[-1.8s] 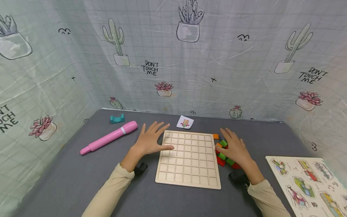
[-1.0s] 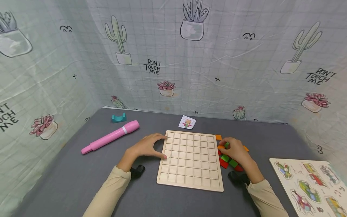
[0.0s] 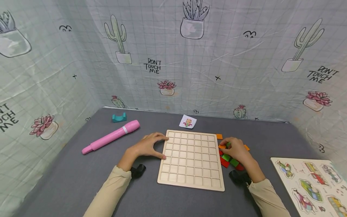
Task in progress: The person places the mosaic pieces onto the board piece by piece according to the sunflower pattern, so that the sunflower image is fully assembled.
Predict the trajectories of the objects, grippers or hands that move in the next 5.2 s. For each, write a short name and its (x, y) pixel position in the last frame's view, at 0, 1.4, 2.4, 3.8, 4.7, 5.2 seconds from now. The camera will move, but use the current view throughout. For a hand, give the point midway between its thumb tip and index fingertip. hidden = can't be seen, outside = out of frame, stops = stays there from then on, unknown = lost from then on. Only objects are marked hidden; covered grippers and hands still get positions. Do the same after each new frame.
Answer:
orange square tile: (222, 146) (205, 144) (190, 142) stops
right hand: (220, 149) (203, 145) (191, 143) (212, 146) (220, 152) (219, 153)

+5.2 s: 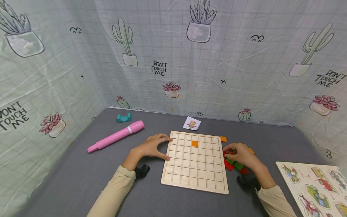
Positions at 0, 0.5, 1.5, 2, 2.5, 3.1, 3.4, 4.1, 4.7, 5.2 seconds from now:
red triangle tile: (227, 153) (227, 151) (224, 148) (213, 146) (204, 144) (201, 144) stops
right hand: (223, 155) (224, 155) (222, 152) (210, 149) (201, 146) (199, 145) (199, 145) (212, 146) (219, 158) (224, 162)

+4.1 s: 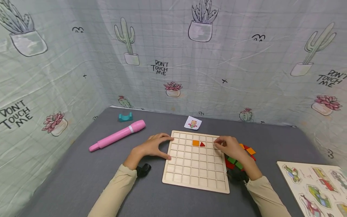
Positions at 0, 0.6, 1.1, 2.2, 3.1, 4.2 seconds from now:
red triangle tile: hidden hidden (228, 162) (228, 162) (228, 159) (220, 154)
right hand: (213, 145) (220, 158) (225, 161) (227, 162) (227, 161) (219, 156)

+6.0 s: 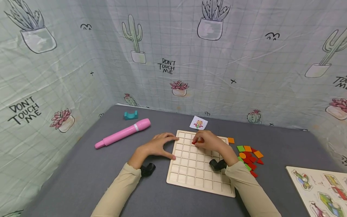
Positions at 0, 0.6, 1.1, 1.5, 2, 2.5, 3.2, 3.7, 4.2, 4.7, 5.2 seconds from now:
orange round tile: (242, 156) (242, 156) (242, 156) (242, 156) (242, 156) (242, 156) (242, 154) (236, 153) (225, 154) (210, 154) (204, 153)
right hand: (193, 145) (193, 145) (204, 148) (217, 150) (233, 152) (240, 157) (238, 155) (233, 155) (222, 156) (207, 156) (202, 156)

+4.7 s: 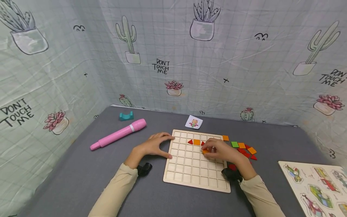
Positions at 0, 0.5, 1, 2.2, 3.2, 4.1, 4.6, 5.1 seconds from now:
orange round tile: (205, 151) (200, 151) (197, 149) stops
orange square tile: (226, 138) (226, 138) (226, 138) hidden (226, 140) (228, 144) (223, 145) (214, 148)
right hand: (202, 154) (197, 154) (196, 151) (212, 147) (224, 142) (225, 147) (220, 147) (212, 150)

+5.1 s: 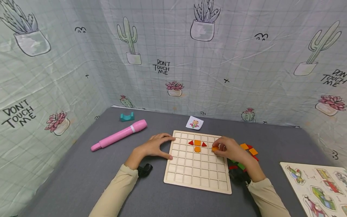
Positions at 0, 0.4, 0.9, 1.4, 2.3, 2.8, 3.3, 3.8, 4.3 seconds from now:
orange square tile: (215, 149) (209, 152) (206, 152) stops
right hand: (213, 151) (206, 153) (205, 153) (203, 154) (224, 150) (235, 149) (242, 149) (242, 150) (237, 151)

